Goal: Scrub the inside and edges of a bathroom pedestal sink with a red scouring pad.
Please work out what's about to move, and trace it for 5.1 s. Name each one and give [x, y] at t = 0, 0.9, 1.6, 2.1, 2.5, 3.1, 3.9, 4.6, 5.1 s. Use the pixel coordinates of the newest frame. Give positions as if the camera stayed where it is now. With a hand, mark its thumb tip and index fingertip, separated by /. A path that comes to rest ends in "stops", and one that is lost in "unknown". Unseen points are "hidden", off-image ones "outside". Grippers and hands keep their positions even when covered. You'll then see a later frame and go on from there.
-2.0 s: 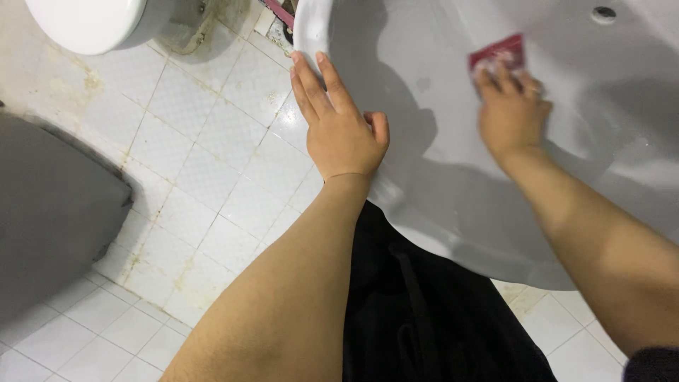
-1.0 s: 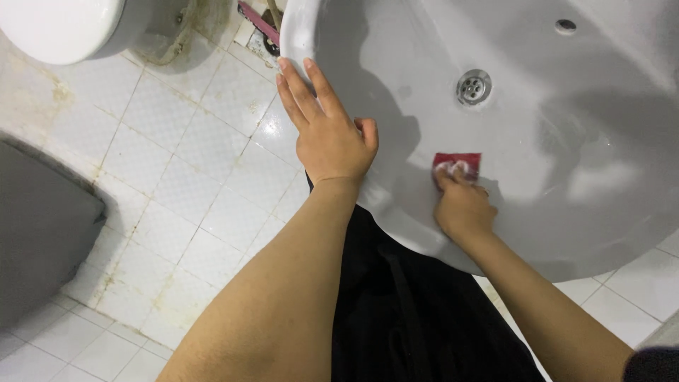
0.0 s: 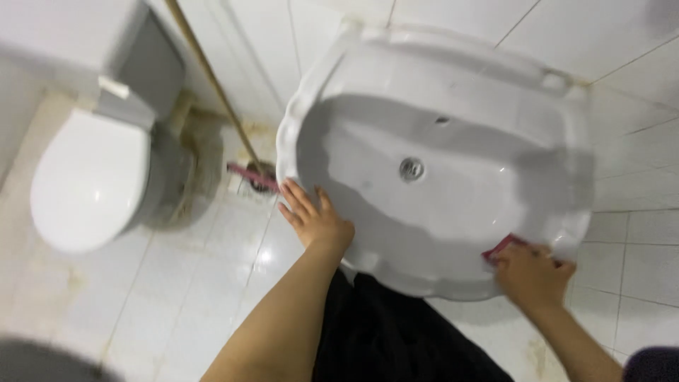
red scouring pad: [505, 253] [417, 251] [456, 238] [461, 244] [504, 222] [500, 200] [470, 230] [452, 229] [463, 229]
left hand: [343, 221]/[314, 187] [360, 221]/[333, 215] [364, 216]/[347, 212] [446, 252]/[417, 249] [474, 250]/[444, 247] [476, 247]/[455, 253] [472, 247]/[451, 251] [465, 246]/[440, 240] [464, 250]/[427, 246]
right hand: [508, 262]/[502, 258] [418, 255]/[421, 255] [458, 252]/[449, 245] [475, 257]/[463, 250] [516, 239]/[505, 235] [490, 232]/[487, 207] [462, 252]/[458, 230] [461, 247]/[441, 240] [475, 245]/[461, 230]

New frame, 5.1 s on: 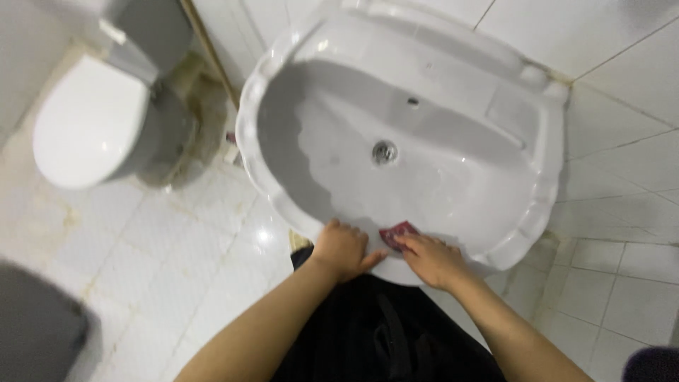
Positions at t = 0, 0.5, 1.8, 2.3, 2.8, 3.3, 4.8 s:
red scouring pad: [399, 237] [398, 247] [410, 229] [365, 222] [321, 207] [355, 207] [308, 170]
left hand: [383, 255]/[356, 248] [293, 212]/[287, 208] [270, 181]/[225, 148] [261, 168]/[230, 178] [259, 168]/[233, 186] [249, 176]/[223, 183] [249, 178]/[223, 182]
right hand: [405, 253]/[399, 238] [397, 261]/[403, 244] [412, 243]/[411, 231] [377, 241]/[368, 221] [333, 226]/[317, 210] [372, 228]/[349, 207] [320, 197]/[304, 176]

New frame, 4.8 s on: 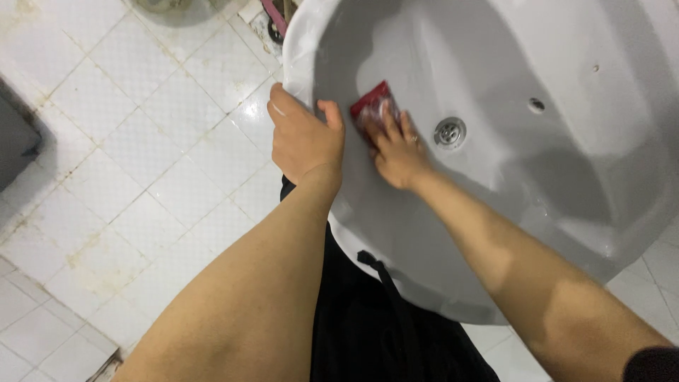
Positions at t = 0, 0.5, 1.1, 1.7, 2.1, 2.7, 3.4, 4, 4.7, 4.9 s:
red scouring pad: [376, 114] [401, 142] [398, 67] [385, 73] [393, 164] [390, 134] [392, 127] [377, 91] [400, 112] [400, 112]
right hand: [374, 155]/[366, 118] [374, 167]/[397, 130] [367, 108]/[384, 62] [359, 111]/[366, 66] [392, 194]/[377, 158] [387, 172]/[373, 141] [383, 154]/[388, 123] [362, 122]/[371, 84] [378, 140]/[386, 102] [371, 140]/[387, 102]

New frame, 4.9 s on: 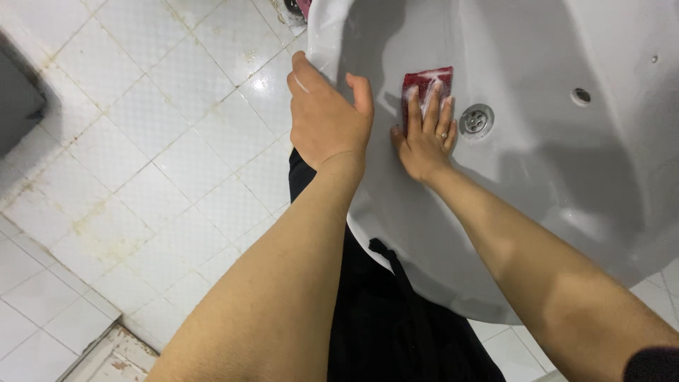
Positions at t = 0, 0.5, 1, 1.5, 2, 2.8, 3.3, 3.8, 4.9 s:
left hand: [348, 76]/[296, 54] [349, 77]/[295, 56] [348, 76]/[295, 55] [348, 76]/[294, 54] [344, 74]/[291, 53] [336, 73]/[285, 54] [335, 73]/[282, 52] [338, 73]/[288, 54] [355, 69]/[303, 51]
right hand: [395, 129]/[416, 87] [384, 131]/[414, 89] [409, 57]/[424, 59] [442, 47]/[441, 48] [418, 75]/[420, 74] outside unknown

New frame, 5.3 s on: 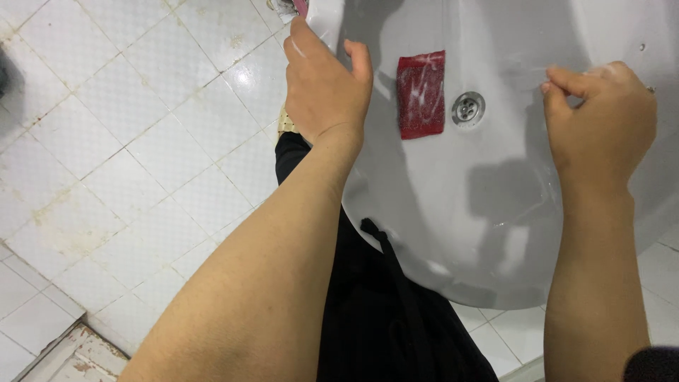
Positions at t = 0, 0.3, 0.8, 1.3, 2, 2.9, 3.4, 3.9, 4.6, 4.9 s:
red scouring pad: [421, 95] [421, 95] [421, 95] [421, 95] [421, 95] [421, 95] [423, 96] [410, 103] [403, 103] [399, 117]
left hand: [348, 43]/[296, 20] [350, 43]/[299, 20] [350, 44]/[300, 20] [349, 44]/[298, 20] [351, 44]/[299, 19] [352, 45]/[304, 22] [353, 45]/[304, 21] [350, 45]/[300, 20] [349, 39]/[309, 33] [349, 40]/[301, 20]
right hand: [552, 87]/[559, 79] [596, 81]/[597, 75] [656, 59]/[620, 88] [432, 52]/[435, 55] [514, 67]/[518, 69] [526, 100]/[537, 88] [419, 133]/[438, 110] [389, 135]/[407, 97] [386, 138]/[401, 90] [392, 159]/[393, 115]

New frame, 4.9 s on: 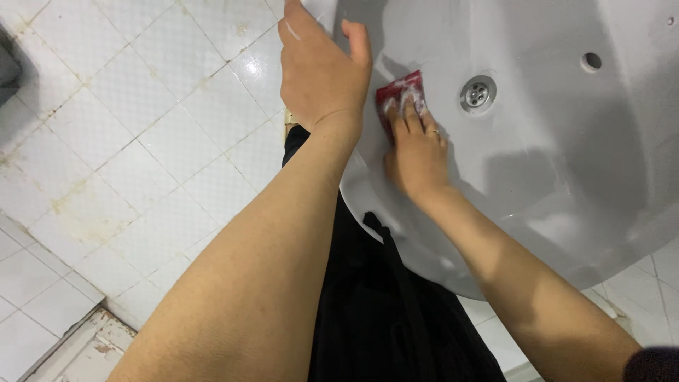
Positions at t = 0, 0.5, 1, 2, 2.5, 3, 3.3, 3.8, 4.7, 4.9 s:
red scouring pad: [403, 106] [408, 118] [408, 118] [408, 118] [408, 118] [408, 118] [408, 118] [416, 66] [451, 126] [536, 206]
left hand: [345, 24]/[293, 4] [349, 25]/[295, 2] [348, 25]/outside [348, 27]/[296, 1] [348, 25]/[294, 1] [351, 22]/outside [354, 35]/[304, 10] [356, 35]/[294, 3] [371, 25]/outside [403, 42]/outside
right hand: [395, 150]/[396, 104] [459, 106]/[430, 66] [463, 116]/[471, 73] [457, 114]/[452, 73] [473, 124]/[490, 83] [499, 130]/[481, 122] [467, 139]/[467, 120] [403, 112]/[403, 66] [455, 164]/[433, 132] [536, 231]/[509, 211]

